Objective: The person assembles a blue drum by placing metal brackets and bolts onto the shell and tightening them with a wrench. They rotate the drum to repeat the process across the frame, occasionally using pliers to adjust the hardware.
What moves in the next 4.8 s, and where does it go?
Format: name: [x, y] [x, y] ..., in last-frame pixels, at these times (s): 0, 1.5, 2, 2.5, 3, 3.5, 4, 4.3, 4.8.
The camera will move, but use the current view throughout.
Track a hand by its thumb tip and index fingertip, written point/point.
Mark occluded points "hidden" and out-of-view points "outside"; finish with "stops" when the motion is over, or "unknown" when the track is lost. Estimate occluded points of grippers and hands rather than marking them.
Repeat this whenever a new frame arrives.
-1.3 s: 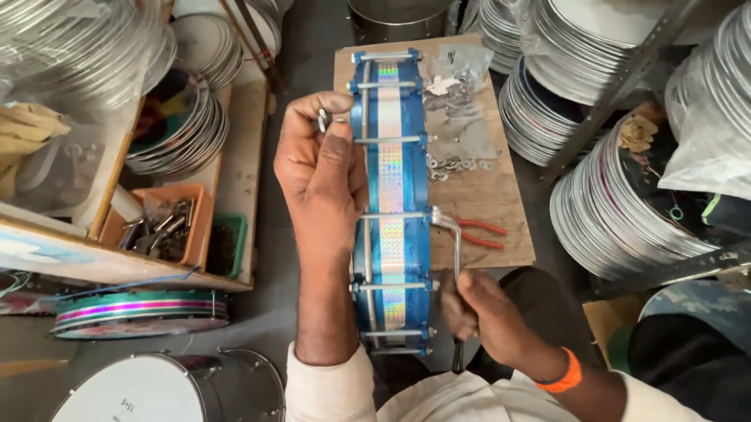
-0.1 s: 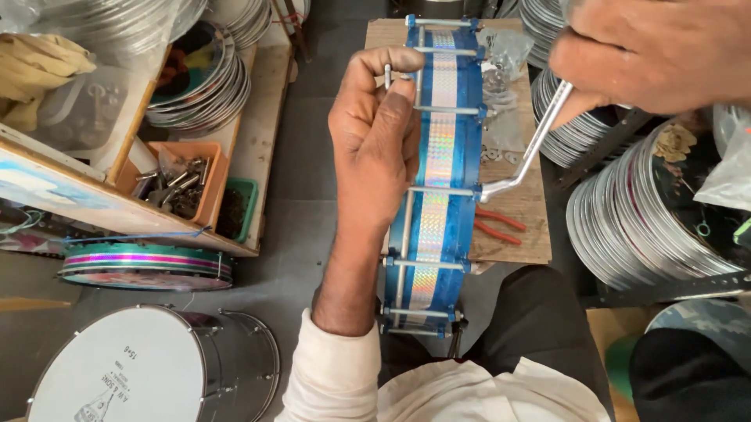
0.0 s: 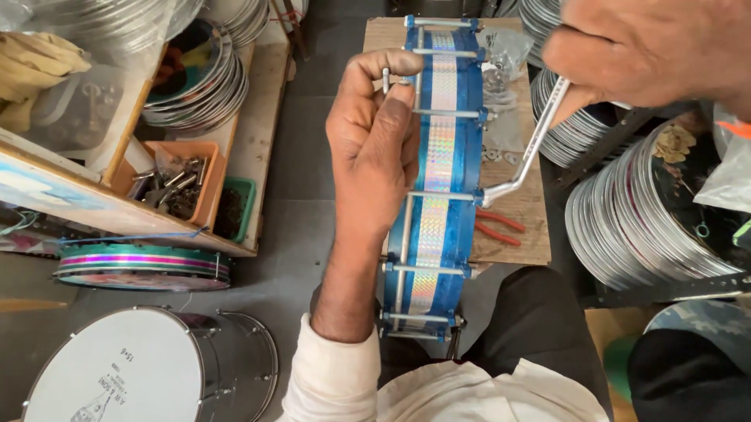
blue drum with holographic stripe: [435, 178] [432, 189] [440, 191] [439, 185] [427, 169] [419, 174] [423, 175] [439, 174] [451, 183]
long offset ring wrench: [552, 108] [489, 236] [500, 171] [566, 175] [555, 114] [502, 115] [489, 199] [610, 162] [481, 184]
small open-end spanner: [386, 80] [338, 273] [362, 195] [365, 210] [356, 201] [364, 207] [373, 212] [380, 216] [391, 222]
left hand: [407, 88]/[417, 79] [374, 268]/[365, 251] [413, 196]/[388, 180] [405, 196]/[377, 156] [401, 201]/[373, 149] [391, 203]/[366, 155] [408, 145]/[383, 102] [418, 176]/[397, 129] [420, 208]/[399, 164]
right hand: [550, 119]/[586, 45] [505, 236]/[483, 284] [517, 173]/[494, 228] [586, 174]/[575, 167] [586, 127]/[588, 96] [512, 117]/[500, 95] [487, 274]/[488, 241] [579, 171]/[574, 155] [472, 178]/[469, 197]

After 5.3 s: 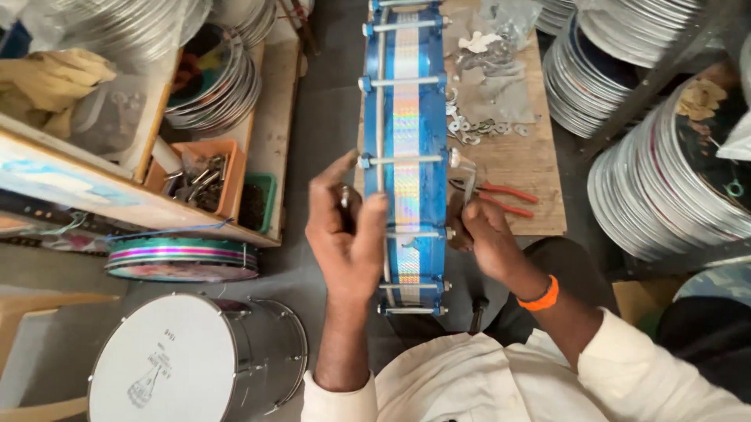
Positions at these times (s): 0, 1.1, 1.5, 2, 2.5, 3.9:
long offset ring wrench: [467, 202] [469, 199] [470, 233] [540, 171] [518, 105] [556, 161]
small open-end spanner: [345, 197] [331, 94] [323, 39] [325, 63] [323, 72] [321, 73]
left hand: [362, 192]/[349, 165] [342, 32]/[364, 80] [330, 61]/[349, 77] [341, 64]/[353, 81] [337, 76]/[352, 84] [334, 75]/[351, 78]
right hand: [472, 207]/[458, 227] [480, 207]/[468, 235] [485, 234]/[482, 278] [563, 162]/[549, 155] [523, 113]/[543, 58] [546, 176]/[592, 148]

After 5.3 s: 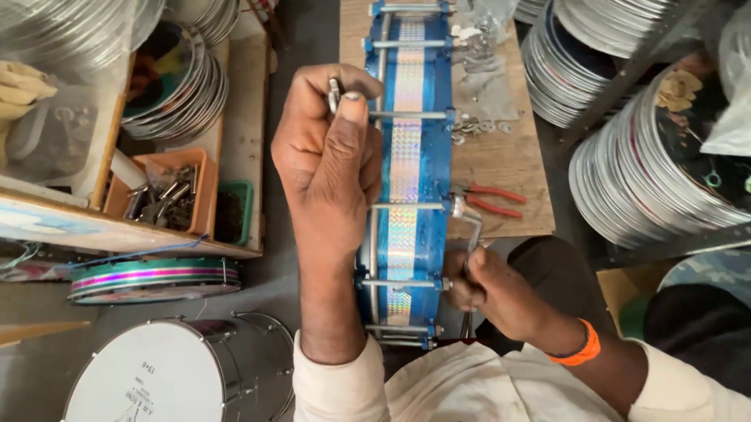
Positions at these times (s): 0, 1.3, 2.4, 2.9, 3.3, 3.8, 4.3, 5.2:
blue drum with holographic stripe: [406, 176] [386, 162] [401, 186] [387, 191] [369, 161] [363, 138] [368, 143] [390, 168]
long offset ring wrench: [472, 260] [520, 119] [567, 188] [535, 133] [519, 119] [507, 100] [479, 215] [474, 198]
small open-end spanner: [334, 95] [322, 77] [319, 81] [307, 85] [302, 75] [309, 71] [301, 79] [320, 258]
left hand: [351, 102]/[370, 110] [342, 84]/[361, 88] [341, 94]/[360, 100] [325, 94]/[349, 101] [320, 82]/[341, 87] [329, 75]/[345, 80] [320, 81]/[338, 80] [357, 251]/[348, 236]
right hand: [490, 252]/[469, 286] [531, 142]/[530, 66] [543, 201]/[581, 178] [525, 141]/[571, 89] [534, 139]/[546, 54] [512, 133]/[524, 50] [475, 211]/[454, 216] [487, 165]/[481, 225]

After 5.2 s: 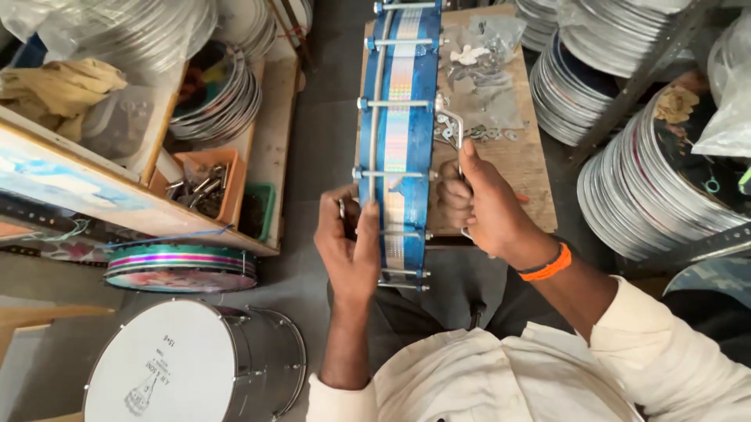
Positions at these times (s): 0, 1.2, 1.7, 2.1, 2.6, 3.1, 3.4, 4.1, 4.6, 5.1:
long offset ring wrench: [462, 170] [502, 117] [492, 101] [477, 120] [460, 179] [455, 191] [459, 187] stops
small open-end spanner: [341, 209] [347, 170] [347, 171] [351, 176] [377, 214] [375, 232] [371, 237] [381, 237] [378, 246] [376, 244]
left hand: [369, 203]/[363, 195] [377, 169]/[347, 139] [377, 171]/[348, 138] [379, 175]/[353, 143] [386, 178]/[368, 152] [383, 193]/[383, 166] [385, 209]/[397, 179] [386, 204]/[387, 165] [392, 217]/[395, 182] [390, 218]/[388, 175]
right hand: [472, 142]/[469, 193] [511, 126]/[509, 79] [504, 106]/[495, 67] [481, 137]/[472, 120] [458, 177]/[443, 189] [458, 180]/[445, 198] [455, 179]/[444, 192] [463, 176]/[444, 195] [459, 177]/[448, 192] [450, 181]/[444, 190]

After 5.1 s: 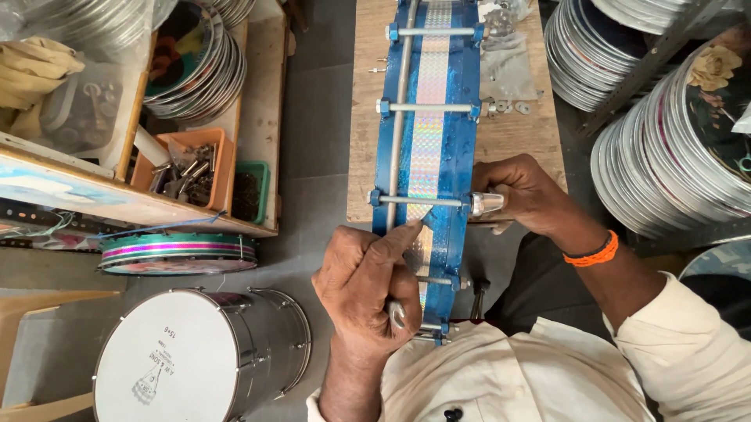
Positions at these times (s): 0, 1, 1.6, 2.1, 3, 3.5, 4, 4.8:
long offset ring wrench: [494, 203] [492, 204] [492, 222] [494, 224] [489, 211] [490, 201] [492, 176] [504, 208]
small open-end spanner: [397, 314] [400, 306] [402, 321] [440, 343] [429, 331] [430, 324] [329, 274] hidden
left hand: [414, 271]/[414, 223] [414, 259]/[424, 215] [397, 289]/[408, 226] [425, 324]/[441, 247] [414, 304]/[427, 233] [417, 297]/[416, 220] [350, 225]/[328, 174] [290, 232]/[308, 217]
right hand: [481, 199]/[472, 204] [474, 202]/[468, 205] [493, 216]/[472, 219] [496, 218]/[479, 222] [495, 209]/[472, 213] [499, 202]/[468, 204] [502, 184]/[471, 191] [514, 189]/[505, 237]

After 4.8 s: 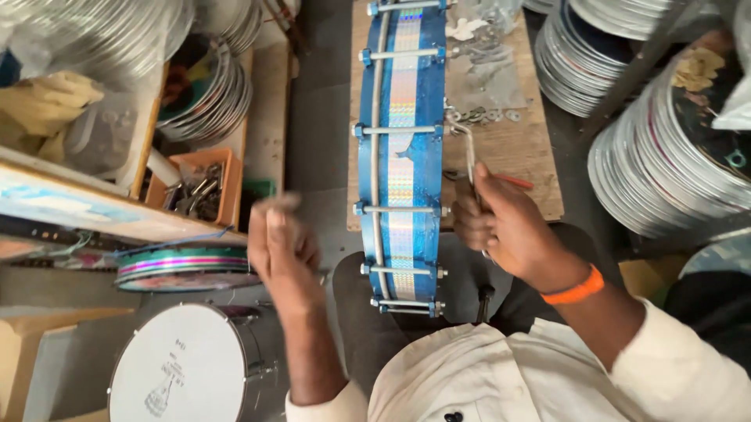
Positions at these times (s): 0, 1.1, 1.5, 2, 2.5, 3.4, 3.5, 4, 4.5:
blue drum with holographic stripe: [401, 155] [404, 138] [394, 154] [389, 160] [391, 154] [403, 155] [406, 158] [403, 183] [388, 187]
long offset ring wrench: [474, 188] [451, 163] [502, 182] [549, 103] [502, 100] [483, 208] [479, 238] [550, 171] [533, 76]
small open-end spanner: hidden [288, 273] [308, 254] [347, 217] [351, 221] [356, 226] [359, 228] [356, 231] [342, 249]
left hand: [283, 215]/[299, 206] [312, 259]/[315, 256] [369, 147]/[331, 115] [368, 180]/[335, 153] [368, 182]/[337, 153] [373, 185]/[348, 157] [377, 186]/[351, 158] [382, 194]/[353, 171] [370, 211]/[341, 187]
right hand: [481, 169]/[478, 214] [416, 194]/[409, 185] [521, 180]/[501, 193] [527, 114]/[560, 87] [515, 109]/[513, 35] [484, 204]/[456, 220] [494, 223]/[466, 252] [551, 178]/[557, 159] [511, 100]/[525, 66]

